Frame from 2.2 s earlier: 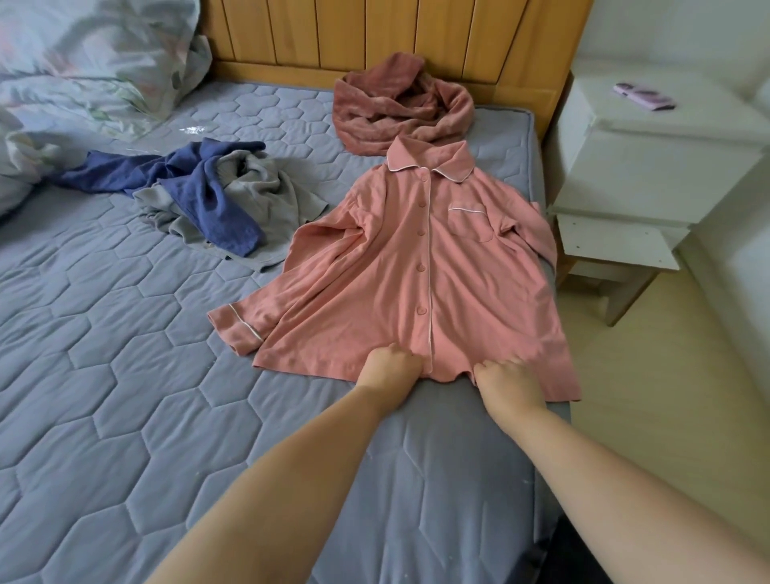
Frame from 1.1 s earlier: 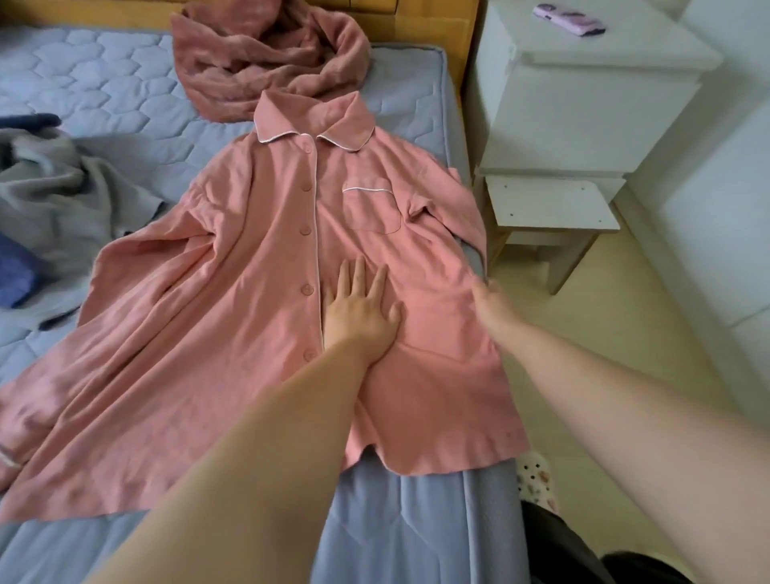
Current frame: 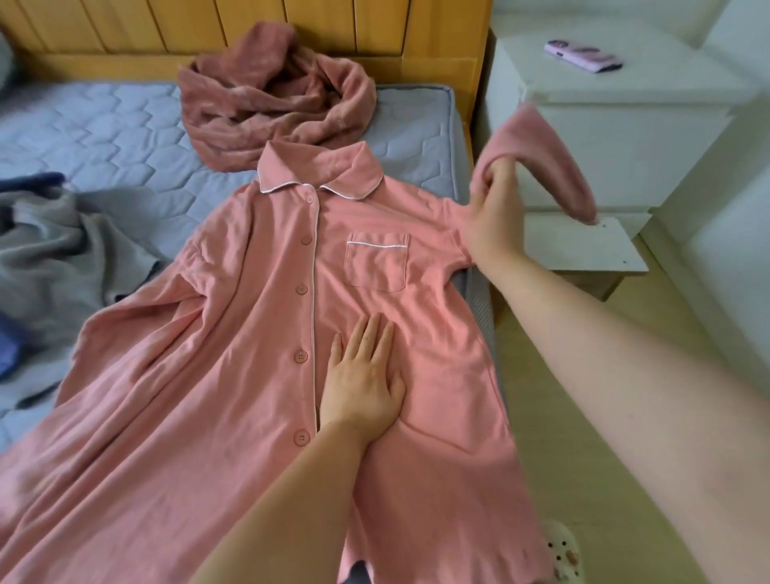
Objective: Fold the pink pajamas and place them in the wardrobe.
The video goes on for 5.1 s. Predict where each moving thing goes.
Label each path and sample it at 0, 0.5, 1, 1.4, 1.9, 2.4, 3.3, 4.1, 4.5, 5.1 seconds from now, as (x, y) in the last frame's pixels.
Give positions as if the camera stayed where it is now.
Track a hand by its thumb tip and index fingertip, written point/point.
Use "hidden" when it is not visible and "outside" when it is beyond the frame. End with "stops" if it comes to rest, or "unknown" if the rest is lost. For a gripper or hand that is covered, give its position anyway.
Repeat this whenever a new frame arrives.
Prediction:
pink pajama shirt: (301, 361) (300, 371) (308, 360) (295, 364) (273, 380) (266, 378) (300, 384) (307, 370) stops
left hand: (394, 367)/(390, 321) (348, 351)/(343, 288) (316, 345)/(324, 326) (249, 354)/(263, 348) (220, 466)/(217, 469) (178, 362)/(195, 358) (364, 356)/(359, 312) stops
right hand: (482, 187)/(478, 184) (405, 328)/(394, 289) (408, 343)/(403, 324) (400, 329)/(385, 295) (320, 410)/(315, 422) (304, 395)/(287, 404) (440, 327)/(434, 312) (477, 275)/(473, 275) (455, 262)/(467, 265) (440, 242)/(452, 273)

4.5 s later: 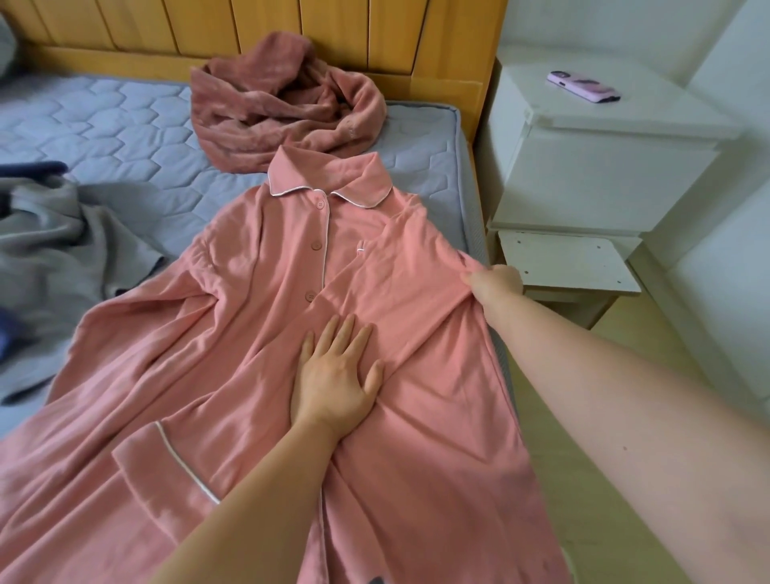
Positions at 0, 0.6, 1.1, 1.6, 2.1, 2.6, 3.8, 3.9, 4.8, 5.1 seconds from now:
pink pajama shirt: (310, 379) (313, 379) (313, 377) (308, 392) (300, 399) (309, 396) (286, 426) (285, 433) (277, 425) (281, 402)
left hand: (379, 359)/(368, 322) (378, 359)/(367, 323) (380, 362)/(366, 323) (440, 501)/(435, 422) outside outside/(335, 581) (217, 536)/outside (202, 532)/outside (76, 569)/(112, 535) outside
right hand: (463, 273)/(475, 277) (453, 252)/(460, 284) (456, 309)/(478, 326) (515, 450)/(513, 483) (509, 566)/(521, 506) outside/(477, 568) outside outside (258, 582)/(284, 555) (166, 578)/(182, 508)

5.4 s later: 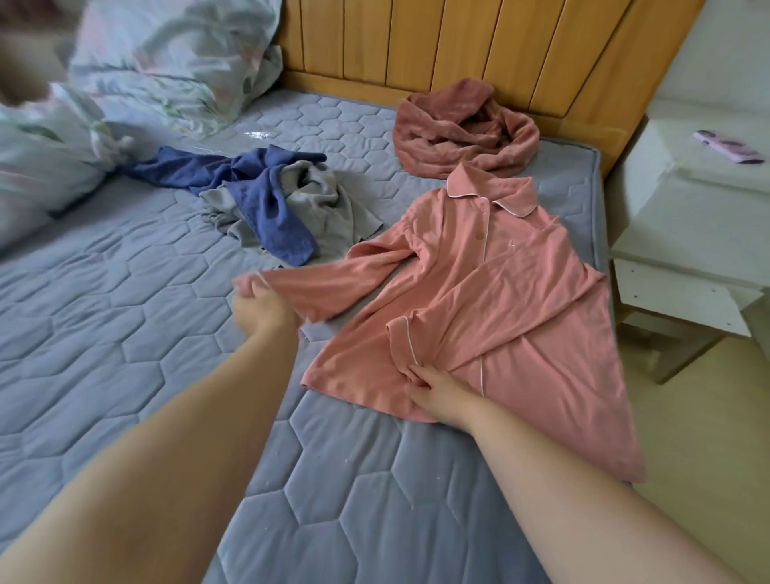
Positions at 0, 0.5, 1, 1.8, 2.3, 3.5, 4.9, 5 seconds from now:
pink pajama shirt: (479, 311) (490, 314) (491, 317) (501, 318) (541, 299) (514, 296) (461, 293) (462, 288)
left hand: (253, 281)/(253, 289) (489, 174)/(506, 179) (428, 322)/(424, 327) (443, 338)/(428, 333) (460, 318)/(468, 323) (470, 289)/(477, 279) (403, 276)/(389, 259) (403, 276)/(389, 259)
right hand: (404, 383)/(405, 367) (515, 272)/(504, 276) (504, 325)/(497, 336) (545, 334)/(564, 333) (585, 305)/(608, 286) (615, 300)/(606, 310) (504, 227)/(505, 233) (473, 214)/(478, 220)

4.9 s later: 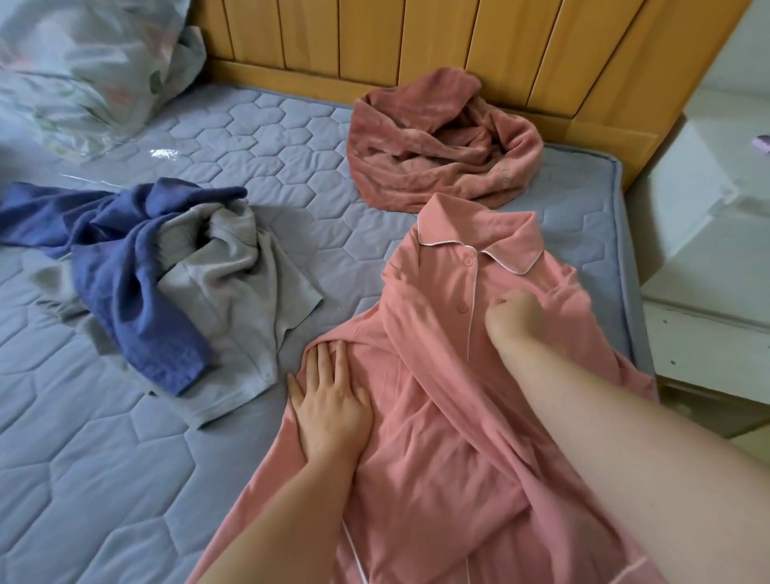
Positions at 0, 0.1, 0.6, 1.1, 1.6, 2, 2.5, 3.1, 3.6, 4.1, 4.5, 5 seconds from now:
pink pajama shirt: (439, 403) (438, 404) (434, 405) (461, 426) (476, 462) (473, 468) (473, 471) (467, 463) (461, 418) (452, 404) (449, 390) (452, 392)
left hand: (352, 383)/(335, 347) (352, 382)/(335, 346) (351, 383)/(337, 347) (356, 388)/(358, 351) (475, 406)/(472, 425) (524, 423)/(529, 437) (492, 473)/(499, 466) (412, 383)/(421, 410) (367, 322)/(370, 316) (396, 351)/(390, 326) (381, 340)/(377, 304) (380, 341)/(376, 306)
right hand: (500, 299)/(500, 303) (453, 290)/(461, 297) (512, 306)/(528, 307) (474, 422)/(520, 373) (579, 477)/(560, 459) (608, 492)/(604, 508) (660, 576)/(650, 569) (534, 468)/(517, 413) (446, 407)/(461, 365) (447, 358)/(459, 353) (417, 263)/(430, 245) (436, 239)/(439, 241)

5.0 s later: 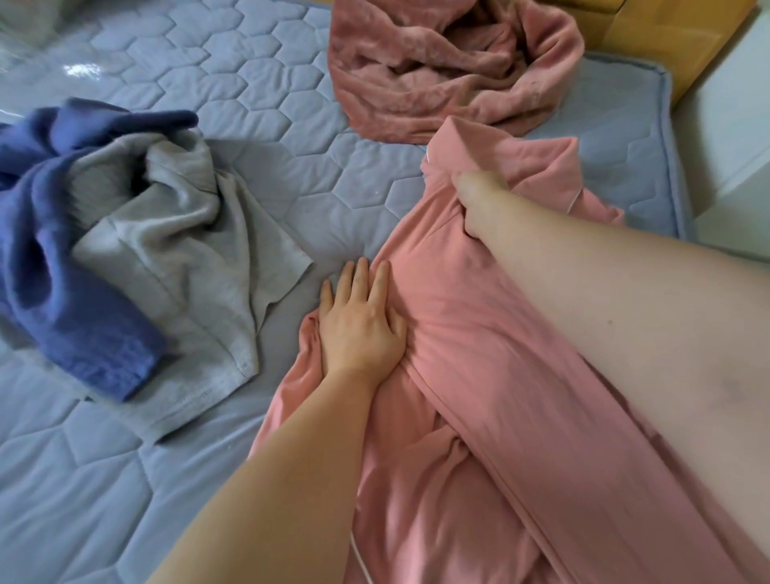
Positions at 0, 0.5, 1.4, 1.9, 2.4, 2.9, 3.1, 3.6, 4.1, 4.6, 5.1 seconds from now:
pink pajama shirt: (475, 367) (475, 360) (503, 453) (529, 526) (545, 535) (543, 509) (538, 501) (529, 506) (519, 489) (495, 409) (485, 373)
left hand: (388, 311)/(379, 267) (386, 310)/(378, 269) (278, 394)/(267, 348) outside (371, 538)/(343, 495) (353, 542)/(328, 508) outside/(328, 501) outside/(454, 548) (505, 453)/(511, 381) (446, 293)/(422, 256) (407, 275)/(374, 242)
right hand: (451, 176)/(454, 180) (451, 145)/(485, 147) (394, 496)/(410, 439) outside outside outside outside outside/(610, 545) (610, 549)/(619, 472) (546, 394)/(544, 344) (521, 289)/(533, 299)

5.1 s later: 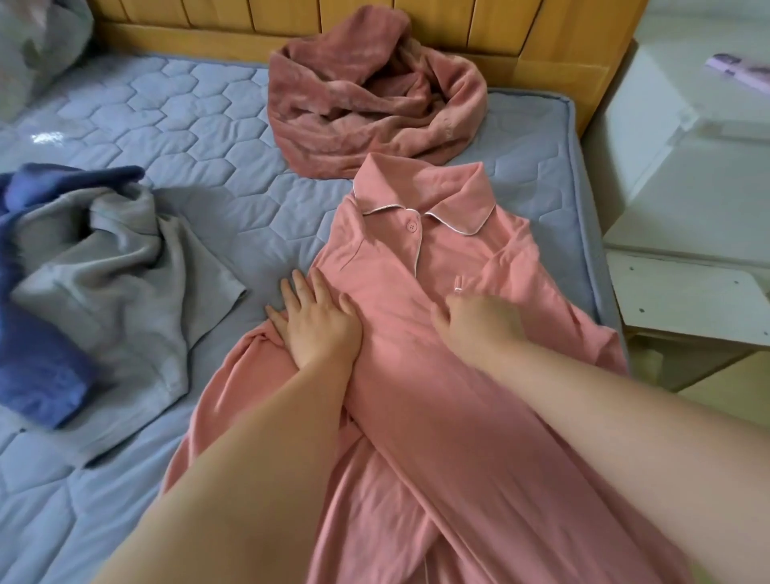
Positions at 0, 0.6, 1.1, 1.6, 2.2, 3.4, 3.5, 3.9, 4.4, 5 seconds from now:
pink pajama shirt: (415, 379) (421, 365) (418, 362) (420, 401) (442, 400) (424, 428) (422, 427) (424, 429) (427, 429) (440, 410)
left hand: (338, 294)/(309, 267) (340, 297)/(317, 257) (340, 296)/(318, 257) (346, 328)/(349, 282) (438, 266)/(438, 226) (363, 370)/(357, 357) (342, 346)/(341, 343) (373, 349)/(326, 317) (338, 290)/(321, 279) (320, 263)/(303, 229)
right hand: (434, 298)/(452, 306) (478, 173)/(484, 163) (486, 177)/(477, 178) (518, 296)/(495, 299) (501, 400)/(483, 387) (505, 344)/(509, 346) (504, 348)/(511, 350) (501, 360)/(505, 349) (515, 273)/(529, 287) (577, 303)/(595, 271)

